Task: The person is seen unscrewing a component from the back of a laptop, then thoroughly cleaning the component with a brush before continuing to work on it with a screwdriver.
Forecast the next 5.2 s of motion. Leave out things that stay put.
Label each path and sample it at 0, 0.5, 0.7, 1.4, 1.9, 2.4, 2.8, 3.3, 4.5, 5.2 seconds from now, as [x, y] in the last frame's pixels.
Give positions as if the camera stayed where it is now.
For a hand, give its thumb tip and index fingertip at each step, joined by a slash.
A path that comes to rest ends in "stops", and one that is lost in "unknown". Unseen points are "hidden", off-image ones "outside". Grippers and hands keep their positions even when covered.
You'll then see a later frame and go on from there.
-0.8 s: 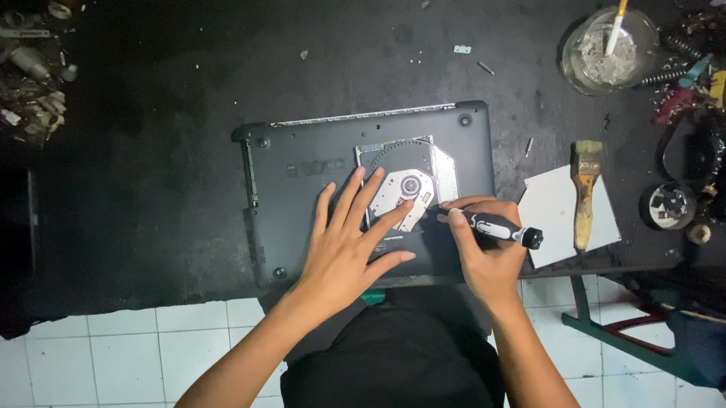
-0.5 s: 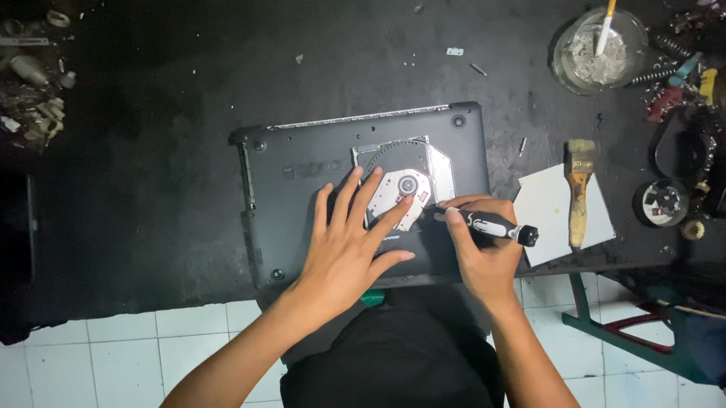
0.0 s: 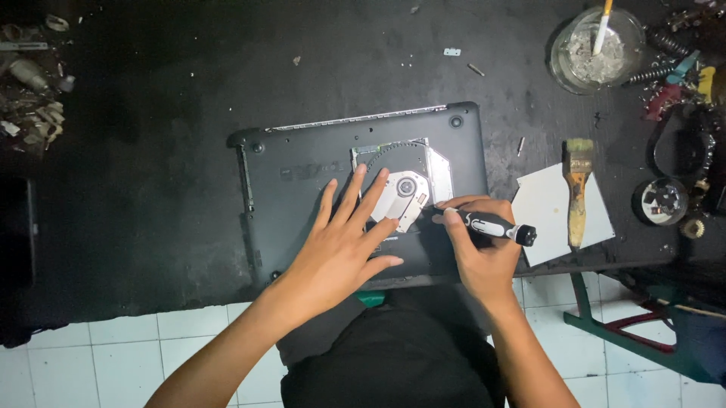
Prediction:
left hand: [401, 261]/[395, 223] [408, 263]/[413, 197] [410, 261]/[408, 209] [411, 260]/[416, 200] stops

